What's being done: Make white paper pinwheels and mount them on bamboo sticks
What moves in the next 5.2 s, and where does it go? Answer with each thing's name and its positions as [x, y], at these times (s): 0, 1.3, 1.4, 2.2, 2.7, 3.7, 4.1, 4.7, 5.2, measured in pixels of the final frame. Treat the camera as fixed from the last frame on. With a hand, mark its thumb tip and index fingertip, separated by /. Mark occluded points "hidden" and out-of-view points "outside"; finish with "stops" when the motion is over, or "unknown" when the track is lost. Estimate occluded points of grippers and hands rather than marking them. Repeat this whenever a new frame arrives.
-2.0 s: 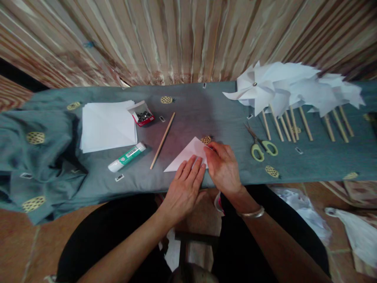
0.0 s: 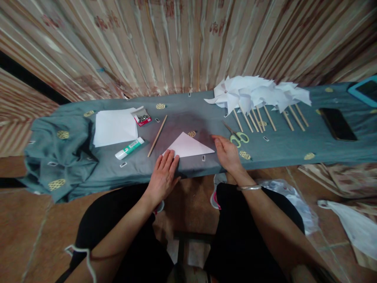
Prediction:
left hand: [177, 175]/[178, 157] [175, 163]/[166, 145] [176, 163]/[166, 142] [186, 154]/[191, 151] [177, 162]/[183, 162] [180, 168]/[183, 151] [190, 175]/[189, 156] stops
right hand: [217, 140]/[210, 137] [203, 153]/[202, 150] [205, 151]/[204, 152] [203, 157]/[194, 155] [204, 153]/[195, 149] [193, 149]/[193, 150] [193, 148]/[193, 149] stops

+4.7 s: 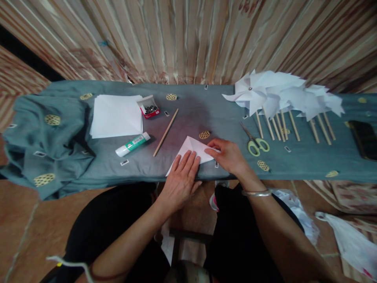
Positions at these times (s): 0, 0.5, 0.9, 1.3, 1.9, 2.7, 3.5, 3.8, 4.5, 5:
white square sheet of paper: [192, 151] [192, 152] [193, 151] [192, 151] [192, 151] [195, 152] [191, 154] [190, 153] [197, 155] [221, 129]
left hand: [200, 180]/[201, 158] [199, 181]/[200, 158] [198, 180]/[200, 158] [198, 181]/[202, 159] [196, 178]/[200, 158] [195, 177]/[200, 158] [161, 196]/[166, 176] [165, 192]/[164, 171] [180, 168]/[178, 142] [197, 144]/[207, 139]
right hand: [206, 149]/[206, 149] [207, 149]/[207, 148] [209, 149]/[207, 147] [208, 147]/[207, 146] [202, 154]/[209, 138] [228, 152]/[234, 136] [213, 157]/[218, 142] [208, 159]/[208, 147] [206, 159]/[207, 142] [240, 130]/[223, 135]

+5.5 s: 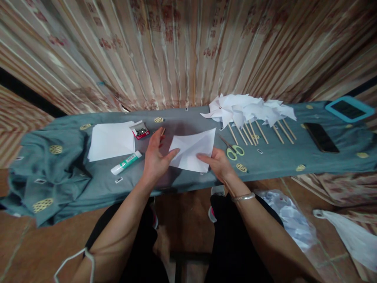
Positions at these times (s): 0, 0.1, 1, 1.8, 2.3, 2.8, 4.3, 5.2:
white square sheet of paper: [192, 151] [192, 149] [188, 144] [173, 129] [174, 129] [170, 130] [177, 131] [156, 120]
green-handled scissors: [232, 149] [232, 149] [232, 149] [229, 147] [221, 156] [212, 160] [214, 138] [191, 171]
left hand: [181, 150]/[167, 130] [179, 150]/[176, 147] [177, 150]/[174, 155] [164, 141]/[162, 141] [165, 141]/[163, 141] [161, 143]/[160, 143] [162, 142]/[161, 141] [151, 131]/[151, 126]
right hand: [196, 155]/[196, 149] [198, 156]/[198, 150] [196, 147]/[196, 145] [229, 148]/[229, 144] [223, 161]/[219, 152] [217, 163]/[214, 156] [196, 144]/[203, 135] [185, 177]/[180, 174]

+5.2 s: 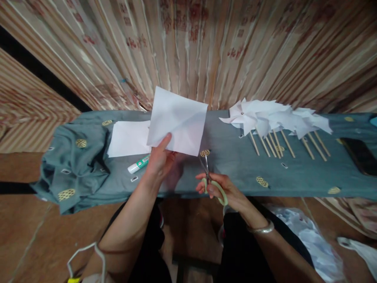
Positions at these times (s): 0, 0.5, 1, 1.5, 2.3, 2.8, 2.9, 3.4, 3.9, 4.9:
white square sheet of paper: [178, 122] [189, 124] [189, 123] [192, 125] [190, 128] stops
left hand: [172, 133]/[172, 128] [182, 137]/[181, 133] [182, 138]/[183, 135] [184, 139]/[184, 136] [183, 139]/[183, 136] [191, 144]/[181, 131] [192, 144]/[181, 131] [192, 143]/[184, 135] [189, 138]/[183, 130] [182, 132]/[178, 127]
right hand: [205, 187]/[197, 180] [207, 188]/[199, 181] [205, 187]/[199, 180] [206, 186]/[199, 179] [203, 189]/[201, 179] [201, 190]/[198, 181] [201, 190]/[198, 181] [200, 189]/[197, 178] [198, 190]/[196, 178] [196, 189]/[196, 177]

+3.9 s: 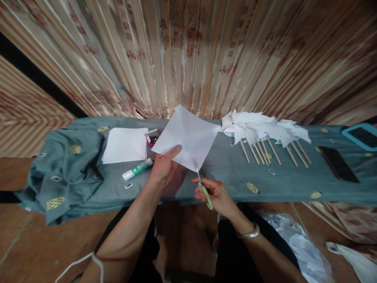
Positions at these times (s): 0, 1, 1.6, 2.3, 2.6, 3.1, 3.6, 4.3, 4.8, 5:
white square sheet of paper: [186, 138] [185, 138] [187, 139] [190, 142] [189, 143] [192, 144] stops
left hand: [184, 147]/[178, 138] [177, 141]/[174, 136] [179, 143]/[177, 139] [183, 146]/[180, 141] [183, 146]/[180, 141] [185, 148]/[183, 143] [186, 149]/[184, 146] stops

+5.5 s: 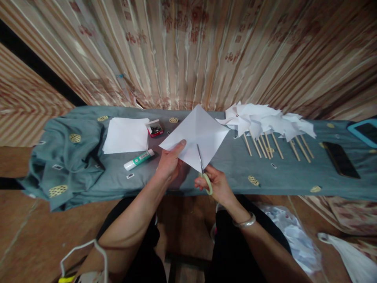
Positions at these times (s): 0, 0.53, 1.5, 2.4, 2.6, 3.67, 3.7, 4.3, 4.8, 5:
white square sheet of paper: [196, 138] [196, 138] [195, 139] [195, 141] [189, 137] [201, 160] [202, 155] [193, 144] [179, 130] [178, 128]
green-handled scissors: [203, 172] [203, 173] [202, 173] [202, 173] [200, 176] [233, 163] [234, 161] [222, 155] [208, 174] [205, 181]
left hand: [189, 140]/[184, 137] [189, 141]/[184, 136] [188, 142]/[184, 139] [189, 143]/[185, 141] [182, 139]/[179, 136] [190, 152]/[191, 153] [189, 150]/[191, 151] [200, 153]/[194, 144] [185, 145]/[171, 131] [183, 144]/[168, 130]
right hand: [193, 181]/[195, 173] [192, 181]/[195, 173] [192, 181]/[193, 173] [192, 181]/[193, 172] [191, 184]/[192, 174] [218, 167]/[221, 157] [218, 166]/[222, 156] [207, 158]/[213, 150] [198, 180]/[197, 172] [196, 190]/[194, 181]

